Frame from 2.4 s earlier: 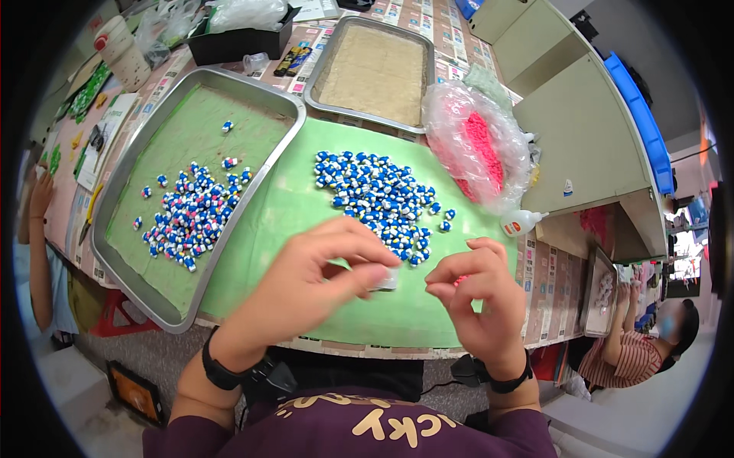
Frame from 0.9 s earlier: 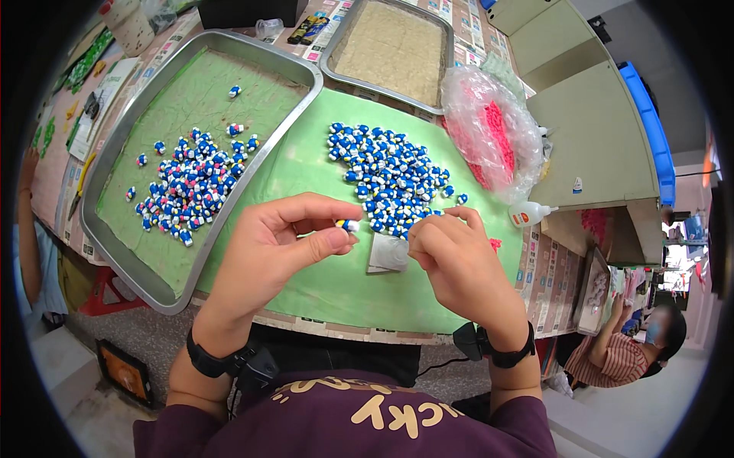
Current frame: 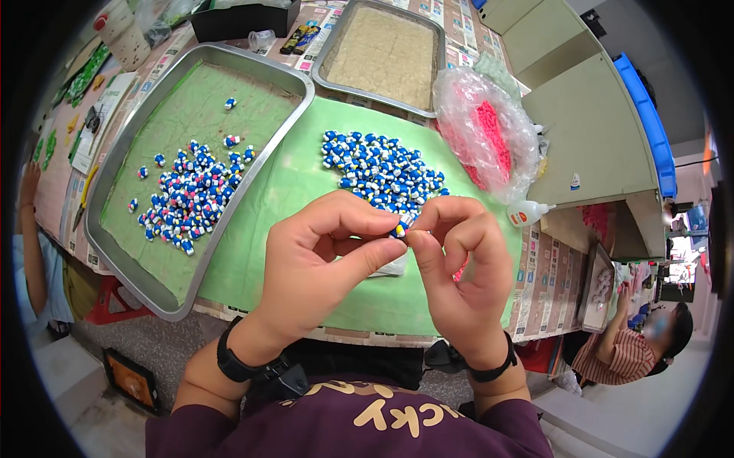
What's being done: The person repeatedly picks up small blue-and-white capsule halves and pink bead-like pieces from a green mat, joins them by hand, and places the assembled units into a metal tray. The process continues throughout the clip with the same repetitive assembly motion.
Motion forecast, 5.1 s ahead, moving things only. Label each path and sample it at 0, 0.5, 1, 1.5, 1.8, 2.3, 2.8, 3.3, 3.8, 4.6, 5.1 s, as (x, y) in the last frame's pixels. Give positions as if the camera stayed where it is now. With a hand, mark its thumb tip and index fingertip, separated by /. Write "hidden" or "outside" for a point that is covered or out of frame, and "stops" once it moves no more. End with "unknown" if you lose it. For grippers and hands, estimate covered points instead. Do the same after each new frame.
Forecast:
blue-and-white capsule toy: (398, 231) (256, 187) hidden hidden hidden hidden hidden hidden hidden hidden hidden
blue-and-white capsule toy: hidden hidden hidden hidden (378, 234) (384, 274) (369, 263) (353, 250) (336, 238) (387, 239) (388, 241)
left hand: (392, 250)/(390, 226) (256, 201)/(249, 188) (317, 190)/(316, 175) (343, 195)/(345, 183) (366, 236)/(376, 224) (380, 259)/(390, 258) (374, 264)/(382, 254) (377, 269)/(386, 264) (341, 246)/(356, 223) (381, 255)/(378, 225) (384, 262)/(378, 240)
right hand: (406, 240)/(438, 256) (485, 238)/(505, 238) (466, 252)/(466, 252) (466, 251)/(484, 258) (437, 271)/(459, 280) (414, 281)/(431, 287) (411, 278)/(428, 285) (393, 272)/(420, 275) (426, 255)/(427, 258) (415, 251)/(460, 261) (398, 251)/(435, 261)

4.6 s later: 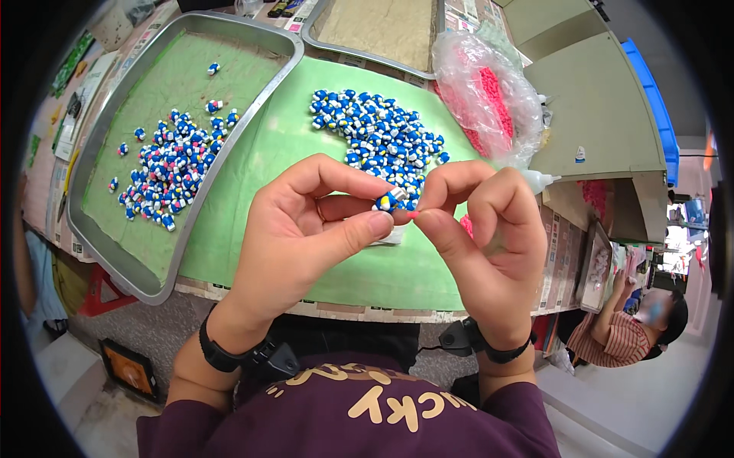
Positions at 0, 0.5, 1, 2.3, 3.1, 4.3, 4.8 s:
blue-and-white capsule toy: (385, 203) (387, 205) (251, 170) hidden hidden hidden hidden
blue-and-white capsule toy: hidden hidden hidden (306, 174) hidden (360, 195) (397, 204)
tiny pink piece: hidden hidden hidden hidden hidden (413, 223) (406, 207)
left hand: (379, 221)/(375, 187) (382, 229)/(375, 204) (249, 186)/(236, 175) (300, 174)/(315, 149) (416, 232)/(426, 230) (356, 212)/(356, 176) (392, 224)/(393, 193)
right hand: (418, 216)/(469, 228) (397, 216)/(440, 228) (484, 217)/(515, 216) (454, 224)/(458, 221) (427, 253)/(457, 272) (424, 225)/(453, 231) (409, 210)/(450, 232)

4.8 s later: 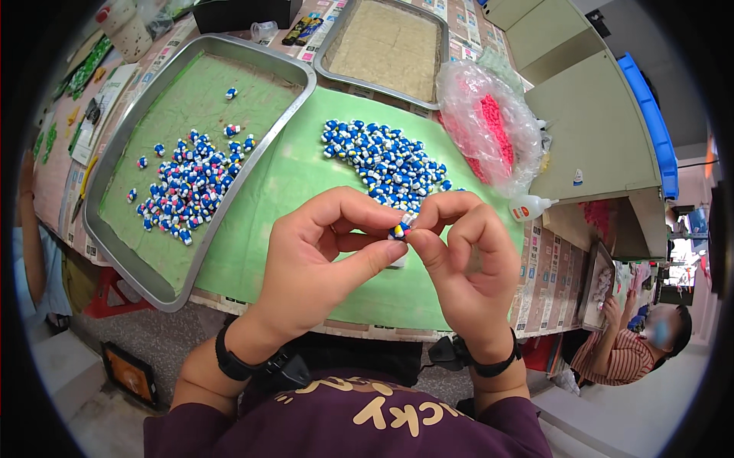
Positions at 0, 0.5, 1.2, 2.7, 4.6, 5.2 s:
blue-and-white capsule toy: (399, 230) (321, 199) hidden hidden hidden hidden
blue-and-white capsule toy: hidden hidden hidden hidden (396, 230) (219, 178)
tiny pink piece: hidden hidden hidden (439, 249) (402, 232) hidden
left hand: (394, 248)/(396, 220) (312, 213)/(309, 205) (360, 216)/(368, 200) (420, 258)/(436, 250) (392, 246)/(387, 215) (216, 187)/(211, 179)
right hand: (410, 236)/(446, 255) (470, 234)/(506, 235) (464, 256)/(466, 258) (439, 254)/(466, 266) (408, 238)/(442, 253) (479, 237)/(492, 238)

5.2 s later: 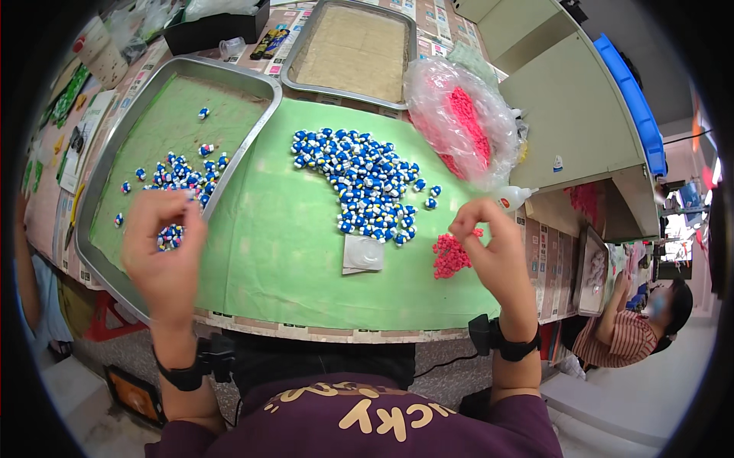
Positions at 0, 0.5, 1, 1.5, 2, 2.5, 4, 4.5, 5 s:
blue-and-white capsule toy: hidden hidden hidden hidden hidden hidden (359, 239) (169, 203) hidden
left hand: (191, 208)/(185, 201) (329, 228)/(340, 212) (330, 232)/(331, 221) (314, 238)/(313, 229) (350, 261)/(368, 235) (384, 268)/(390, 261) (357, 260)/(355, 238) (171, 211)/(165, 199) (309, 226)/(313, 205)
right hand: (456, 232)/(469, 233) (445, 248)/(444, 247) (434, 246)/(434, 243) (432, 241)/(449, 238) (402, 261)/(436, 262) (399, 267)/(429, 276) (370, 248)/(404, 256) (457, 239)/(468, 236) (440, 250)/(440, 248)

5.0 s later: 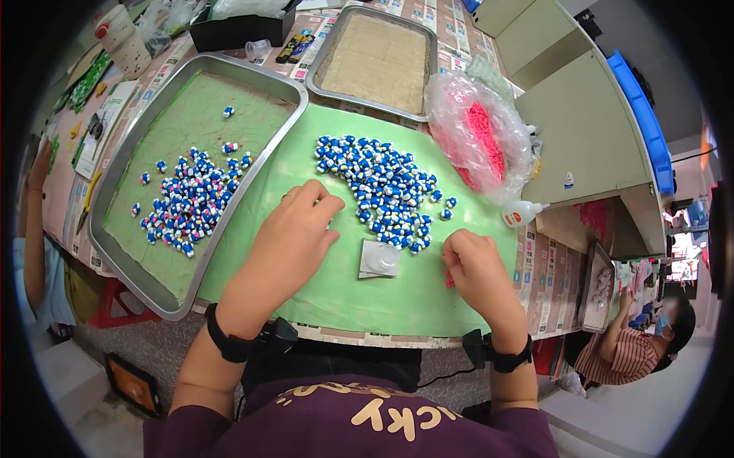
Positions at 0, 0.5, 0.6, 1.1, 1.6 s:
left hand: (330, 229)/(335, 208) (371, 256)/(374, 247) (398, 273)/(404, 266) (401, 277)/(404, 283) (346, 248)/(359, 225)
right hand: (453, 260)/(454, 258) (432, 267)/(453, 272) (424, 271)/(447, 280) (410, 287)/(444, 293) (417, 254)/(426, 256)

